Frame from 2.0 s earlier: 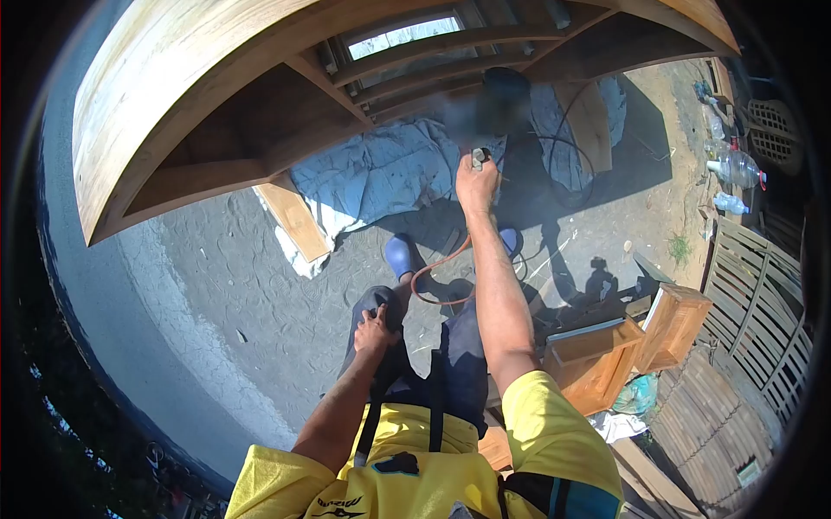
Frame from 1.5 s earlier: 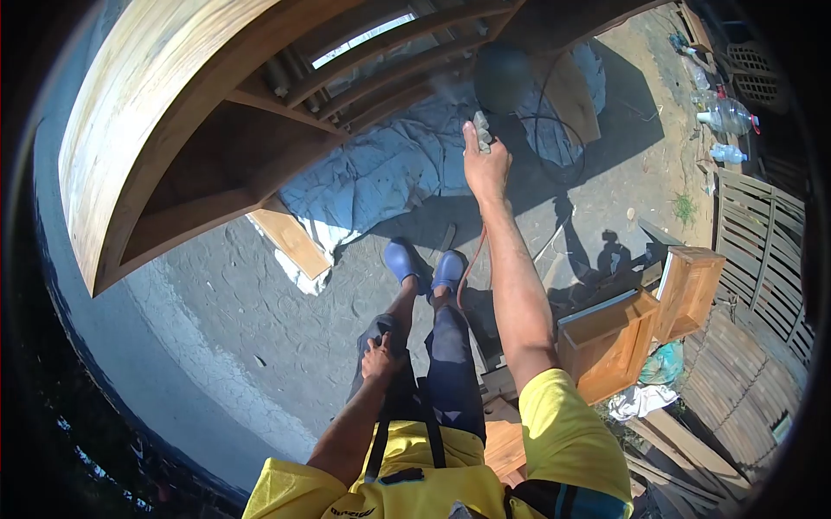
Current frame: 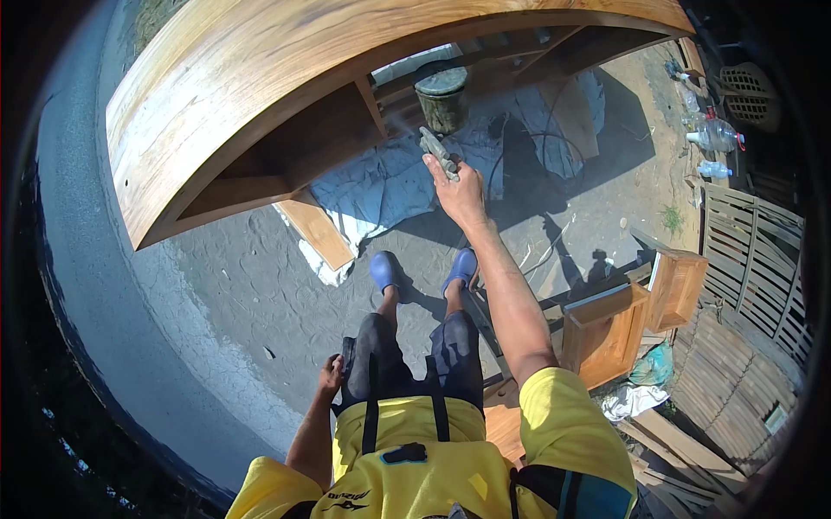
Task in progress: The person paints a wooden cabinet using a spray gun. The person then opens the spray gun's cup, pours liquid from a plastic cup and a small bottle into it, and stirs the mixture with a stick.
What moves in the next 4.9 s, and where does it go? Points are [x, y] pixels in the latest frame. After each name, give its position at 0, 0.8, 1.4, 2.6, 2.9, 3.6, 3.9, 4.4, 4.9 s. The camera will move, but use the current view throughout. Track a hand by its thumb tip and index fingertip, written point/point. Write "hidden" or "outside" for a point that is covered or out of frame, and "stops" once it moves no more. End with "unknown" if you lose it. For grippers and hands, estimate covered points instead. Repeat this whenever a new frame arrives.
metal spray gun with paint cup: [439, 136] [573, 113] [500, 131] [551, 128] [539, 124] [502, 131] [491, 139] [439, 156] [476, 152]
round metal spray cup lid: [441, 79] [606, 77] [522, 55] [590, 87] [563, 92] [517, 104] [505, 110] [442, 123] [488, 124]
left hand: [340, 355]/[339, 355] [357, 356]/[355, 356] [371, 352]/[366, 350] [363, 331]/[355, 318] [387, 311]/[365, 285] [365, 229]/[350, 216] [355, 219]/[340, 209] [356, 213]/[341, 203] [355, 210]/[341, 201]
right hand: [426, 159]/[438, 170] [560, 116]/[556, 130] [495, 156]/[496, 170] [536, 133]/[535, 147] [521, 130]/[524, 139] [489, 139]/[497, 139] [481, 144]/[489, 142] [433, 169]/[436, 166] [464, 158]/[471, 158]

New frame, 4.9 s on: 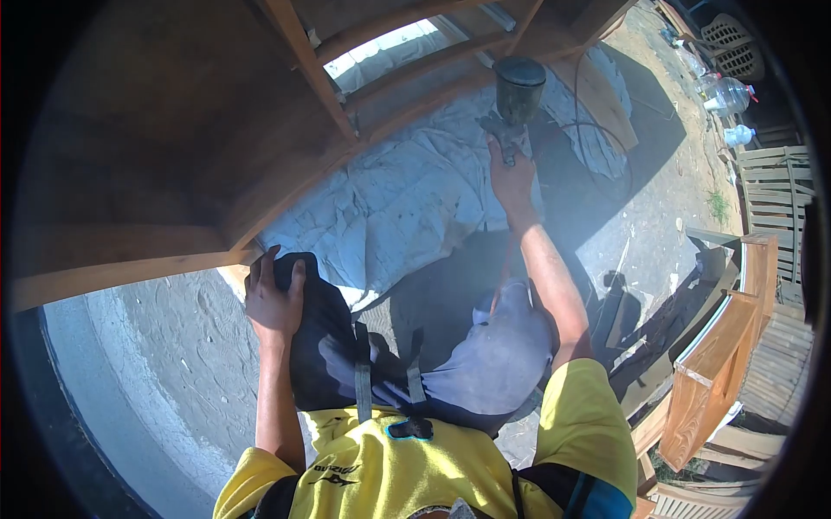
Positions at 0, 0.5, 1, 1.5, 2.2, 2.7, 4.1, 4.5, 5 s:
metal spray gun with paint cup: [509, 127] [408, 177] [293, 245] [252, 199] [165, 147] [79, 96] outside [499, 50] [452, 32]
round metal spray cup lid: [519, 71] [409, 123] [257, 227] [224, 160] [130, 112] hidden outside [559, 37] [498, 16]
left hand: [299, 264]/[275, 248] [287, 270]/[264, 257] [297, 300]/[266, 286] [290, 300]/[260, 287] [263, 305]/[241, 298] [260, 307]/[240, 300] unknown
right hand: [492, 139]/[500, 142] [406, 202]/[414, 206] [311, 266]/[322, 252] [259, 226]/[272, 221] [163, 176]/[186, 168] [75, 124]/[86, 133] [512, 9]/[483, 18] [494, 62]/[467, 72] [436, 33]/[417, 46]

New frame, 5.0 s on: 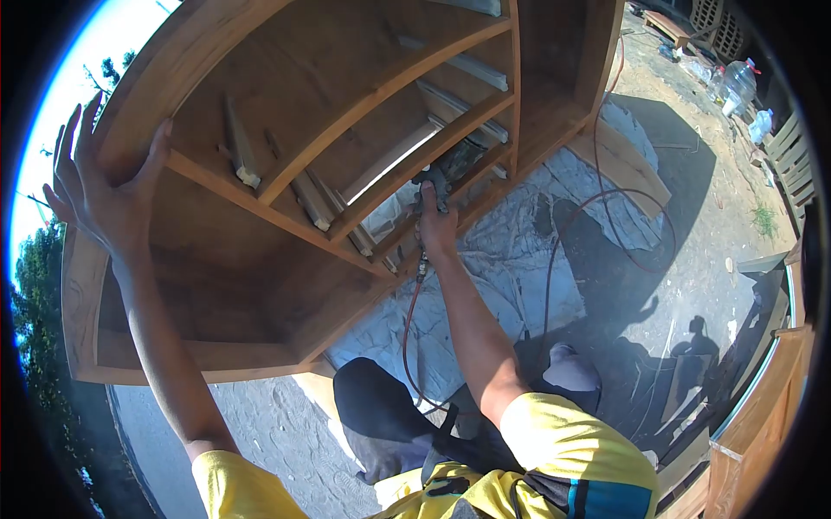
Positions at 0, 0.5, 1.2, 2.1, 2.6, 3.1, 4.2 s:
metal spray gun with paint cup: [441, 176] [571, 252] hidden hidden hidden hidden [724, 77]
round metal spray cup lid: [478, 145] [634, 213] hidden hidden hidden hidden [714, 62]
left hand: [162, 121]/[99, 97] [167, 236]/[121, 172] unknown
right hand: [426, 184]/[416, 198] [544, 284]/[525, 283] unknown

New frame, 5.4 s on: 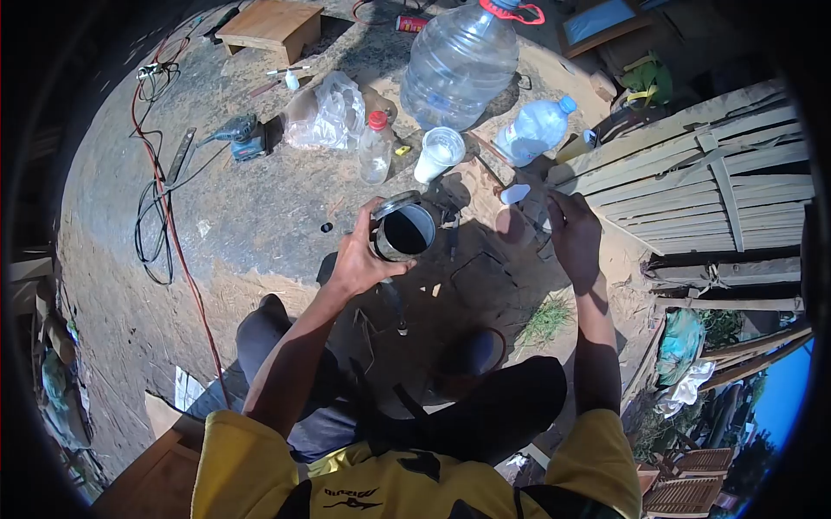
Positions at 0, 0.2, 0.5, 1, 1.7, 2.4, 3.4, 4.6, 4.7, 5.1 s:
metal spray gun with paint cup: [399, 252] [396, 252] [381, 258] [380, 251] [381, 249] [373, 239] [377, 238] [398, 231] [398, 232] [391, 234]
round metal spray cup lid: [395, 204] [392, 205] [375, 209] [374, 202] [376, 200] [368, 191] [367, 192] [394, 186] stops
clear plastic cup: [439, 153] [439, 153] [439, 153] [439, 153] [439, 153] [439, 153] [439, 152] [467, 207] [461, 208] [447, 208]
thin wooden stirring stick: [532, 221] [456, 149] [446, 154] [447, 157] [452, 152] [520, 177] [528, 184] stops
left hand: [413, 265]/[383, 199] [411, 266]/[380, 201] [397, 271]/[361, 205] [397, 263]/[359, 198] [402, 261]/[362, 195] [396, 252]/[359, 192] [396, 249]/[355, 191] [406, 246]/[374, 181] stops
right hand: [552, 204]/[551, 191] [501, 152]/[496, 147] [457, 142]/[460, 143] [455, 151]/[458, 142] [451, 150]/[462, 141] [548, 204]/[549, 198] [432, 173]/[471, 147] [458, 226]/[478, 176] [456, 226]/[473, 174] [451, 225]/[460, 170]

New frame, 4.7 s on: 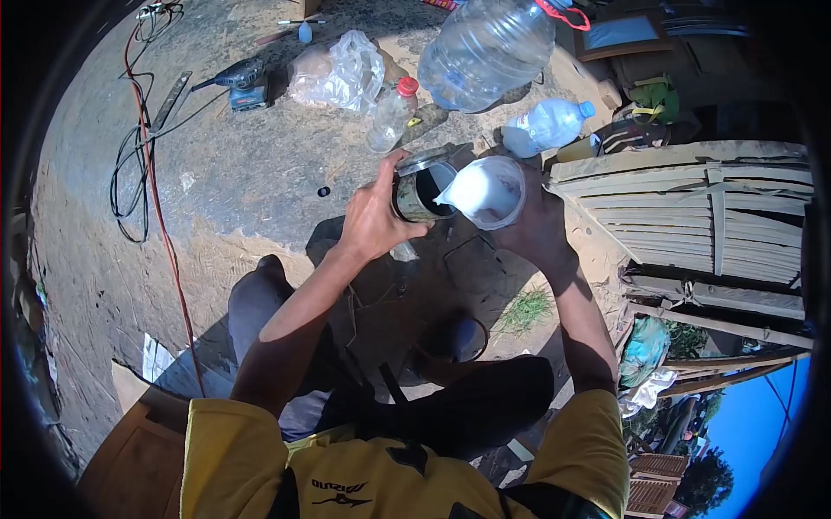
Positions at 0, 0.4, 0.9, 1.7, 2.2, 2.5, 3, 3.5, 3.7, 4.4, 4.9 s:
metal spray gun with paint cup: [418, 208] [408, 209] [414, 212] [416, 213] [432, 198] [440, 195] [448, 188] [451, 190] [455, 190] [447, 197] [447, 197]
round metal spray cup lid: [421, 158] [416, 157] [416, 162] [405, 164] [429, 160] [447, 161] [470, 183] [464, 197] [475, 201] [460, 204] [460, 204]
clear plastic cup: [490, 193] [478, 191] [484, 185] [480, 119] [477, 127] stops
small translucent plastic bottle: [521, 184] [521, 184] [521, 184] [521, 184] [521, 184] [521, 184] [521, 184] [521, 184] [521, 184] [536, 175] [681, 137]
small black bottle cap: [323, 192] [323, 192] [323, 192] [323, 192] [323, 192] [323, 192] [323, 192] [323, 192] [323, 192] [316, 193] [345, 170]
left hand: [423, 225]/[400, 152] [419, 226]/[395, 151] [426, 226]/[400, 151] [413, 230]/[395, 165] [427, 214]/[421, 160] [433, 213]/[434, 164] [434, 205]/[443, 165] [437, 206]/[444, 168] [441, 208]/[446, 164] [328, 199]/[319, 184] [360, 167]/[357, 152]
right hand: [482, 210]/[511, 162] [478, 208]/[502, 156] [476, 204]/[501, 155] [466, 115]/[494, 110] [463, 139]/[485, 126] [459, 168]/[458, 152] [478, 182]/[479, 186] [457, 195]/[468, 191] [470, 203]/[479, 202] [525, 174]/[529, 173] [673, 141]/[667, 129]

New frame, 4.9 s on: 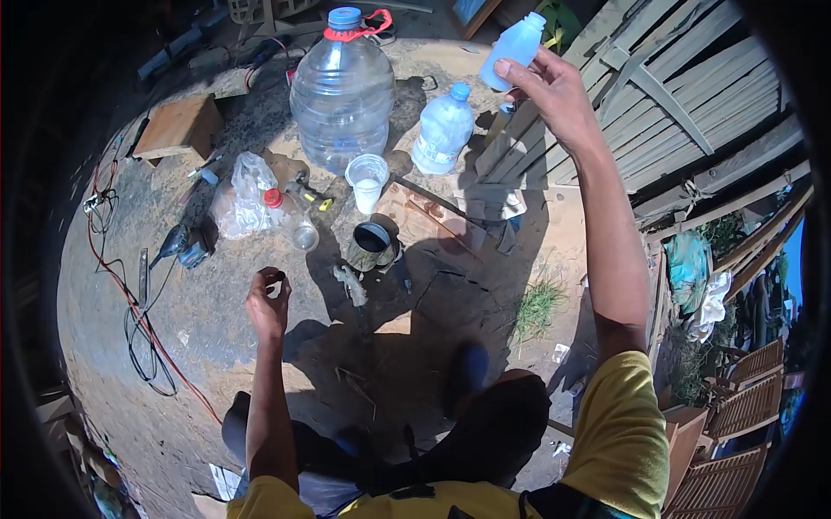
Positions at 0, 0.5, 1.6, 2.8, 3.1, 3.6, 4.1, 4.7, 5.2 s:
small translucent plastic bottle: [513, 52] [401, 220] [396, 221] [402, 222] [393, 221] [392, 220] [402, 224] [391, 220] [388, 217]
small black bottle cap: [273, 288] [361, 240] [367, 241] [367, 235] [368, 238] [369, 237] [374, 235] [367, 236] [365, 235]
left hand: [282, 279]/[274, 269] [361, 250]/[348, 220] [368, 250]/[358, 220] [365, 244]/[356, 215] [369, 246]/[356, 217] [368, 245]/[355, 216] [354, 235]/[371, 219] [368, 243]/[355, 213] [367, 243]/[354, 213]
right hand: [499, 67]/[498, 58] [413, 234]/[405, 206] [410, 229]/[392, 210] [411, 234]/[403, 211] [408, 229]/[389, 211] [405, 229]/[392, 209] [411, 235]/[405, 213] [406, 228]/[389, 210] [408, 222]/[384, 208]

